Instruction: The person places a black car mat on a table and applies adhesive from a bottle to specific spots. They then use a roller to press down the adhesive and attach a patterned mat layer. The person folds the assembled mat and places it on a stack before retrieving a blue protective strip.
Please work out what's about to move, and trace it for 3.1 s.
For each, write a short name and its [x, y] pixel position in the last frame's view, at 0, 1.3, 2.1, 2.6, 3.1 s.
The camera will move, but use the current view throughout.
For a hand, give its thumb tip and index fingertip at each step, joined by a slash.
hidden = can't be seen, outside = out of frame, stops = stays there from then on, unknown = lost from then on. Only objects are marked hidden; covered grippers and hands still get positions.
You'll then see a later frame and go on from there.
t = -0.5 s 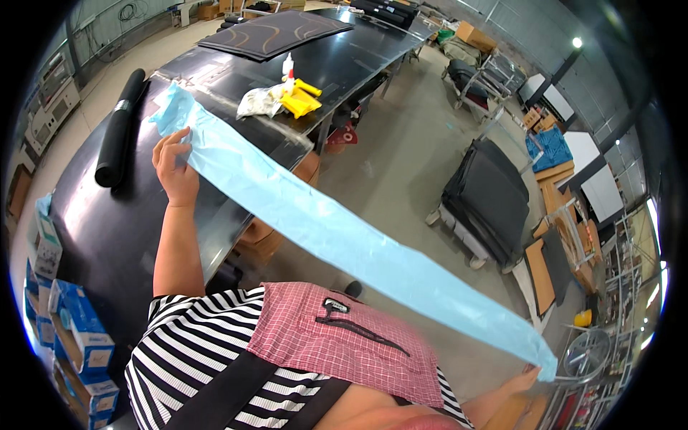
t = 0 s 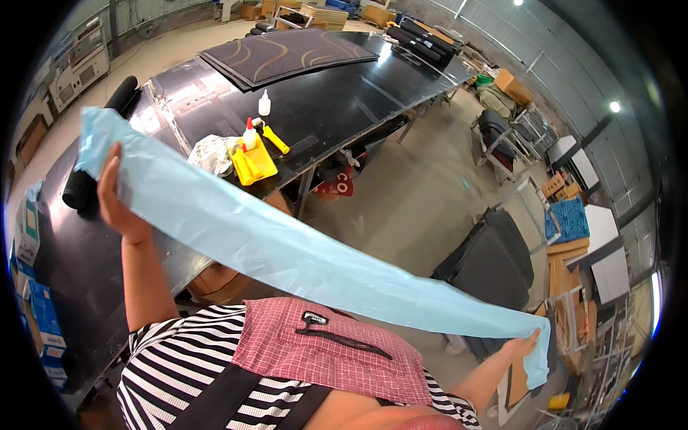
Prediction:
long light blue plastic strip: [306, 261] [322, 120] [297, 128] [288, 128] [288, 128]
left hand: [138, 175]/[119, 164] [266, 154]/[261, 141] [250, 172]/[234, 167] [305, 175]/[306, 180] [290, 172]/[290, 169]
right hand: [537, 330]/[532, 331] [425, 74]/[428, 80] [306, 149]/[295, 133] [308, 172]/[309, 177] [305, 187]/[297, 191]

